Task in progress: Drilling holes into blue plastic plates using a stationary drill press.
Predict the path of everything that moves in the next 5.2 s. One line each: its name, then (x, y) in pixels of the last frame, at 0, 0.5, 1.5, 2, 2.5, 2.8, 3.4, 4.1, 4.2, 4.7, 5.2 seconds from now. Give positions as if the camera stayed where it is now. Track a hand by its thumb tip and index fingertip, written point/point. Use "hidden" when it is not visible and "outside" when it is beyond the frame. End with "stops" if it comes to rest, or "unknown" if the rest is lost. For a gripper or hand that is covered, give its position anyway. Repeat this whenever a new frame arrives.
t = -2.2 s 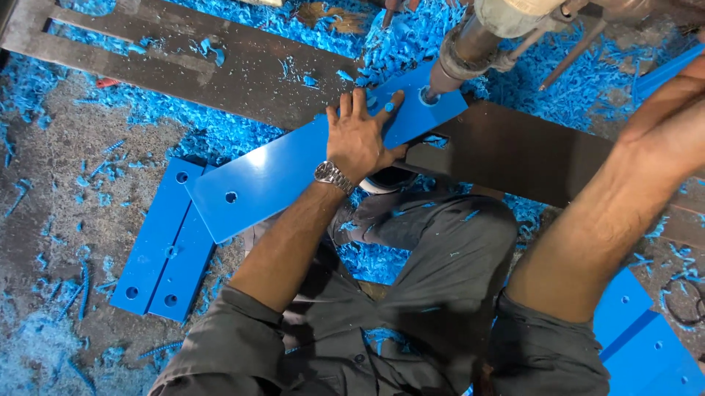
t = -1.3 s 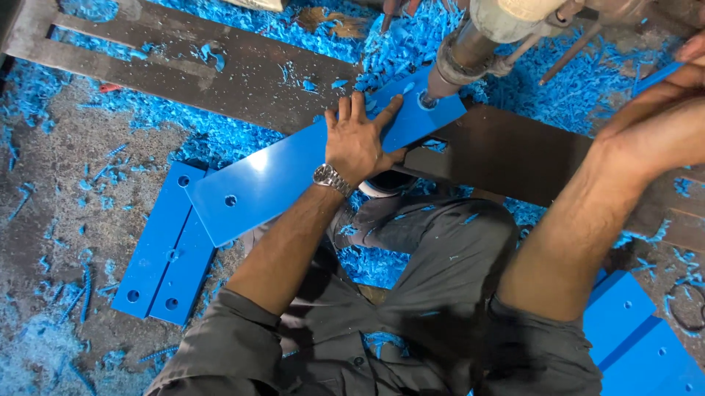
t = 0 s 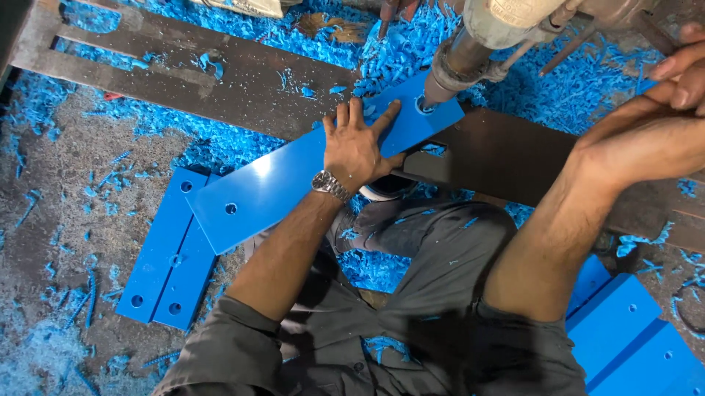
blue plastic plate: (319, 164) (318, 163) (320, 162) (321, 164) (321, 164) (324, 167) (295, 263) stops
drill press feed handle: (622, 18) (621, 10) (622, 8) (627, 5) (631, 16) (603, 33) (535, 96) stops
left hand: (400, 162)/(398, 101) (400, 163)/(397, 102) (400, 163)/(398, 100) (405, 163)/(402, 101) (403, 163)/(400, 102) (405, 164)/(402, 104) (369, 276)/(375, 221) (370, 283)/(384, 237) stops
right hand: outside/(679, 101) outside/(676, 107) outside/(676, 108) outside/(680, 111) outside (600, 59)/(547, 109) (504, 161)/(496, 164) (410, 243)/(419, 232) stops

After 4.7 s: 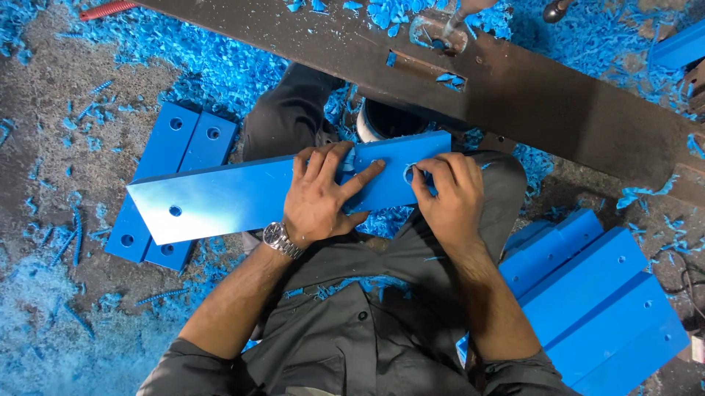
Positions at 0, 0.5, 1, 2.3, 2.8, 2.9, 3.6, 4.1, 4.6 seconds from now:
left hand: (365, 214)/(383, 163) (367, 215)/(381, 159) (367, 215)/(381, 158) (373, 212)/(383, 164) (372, 202)/(379, 164) stops
right hand: (413, 172)/(422, 166) (407, 172)/(417, 165) (416, 168)/(424, 156) (416, 165)/(419, 161) (412, 161)/(415, 157) (411, 161)/(415, 156) (410, 159)/(414, 155) (411, 156)/(411, 155) (417, 163)/(425, 155)

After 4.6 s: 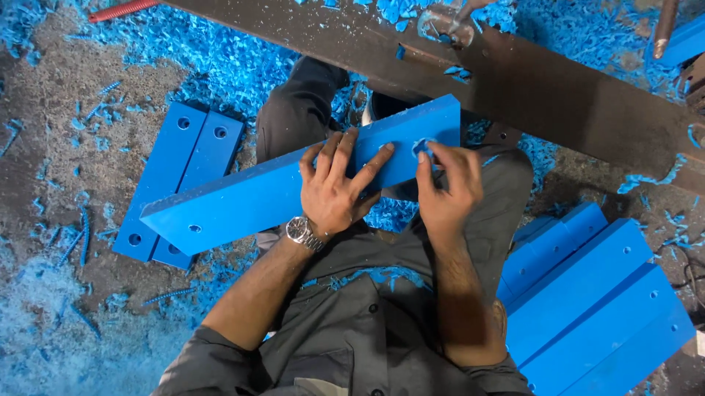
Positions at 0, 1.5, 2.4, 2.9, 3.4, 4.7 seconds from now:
right hand: (426, 153)/(434, 146) (417, 137)/(429, 133) (420, 143)/(422, 141) (418, 133)/(425, 140) (433, 139)/(430, 142) (427, 155)/(435, 156)

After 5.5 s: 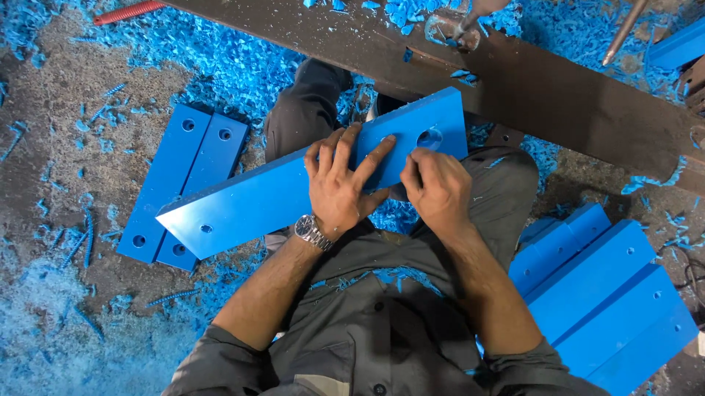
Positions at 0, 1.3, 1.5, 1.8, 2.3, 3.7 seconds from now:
blue plastic plate: (314, 178) (322, 186) (317, 179) (394, 51) (461, 160) (317, 143)
drill press feed handle: (625, 31) (625, 31) (625, 31) (625, 31) (625, 31) outside
left hand: (394, 190)/(392, 138) (397, 228)/(418, 215) (390, 229)/(410, 215) (397, 181)/(348, 122) (384, 222)/(428, 149) (390, 158)/(400, 99)
right hand: (415, 155)/(422, 155) (336, 200)/(350, 162) (296, 190)/(311, 160) (399, 92)/(436, 59) (489, 177)/(506, 145) outside

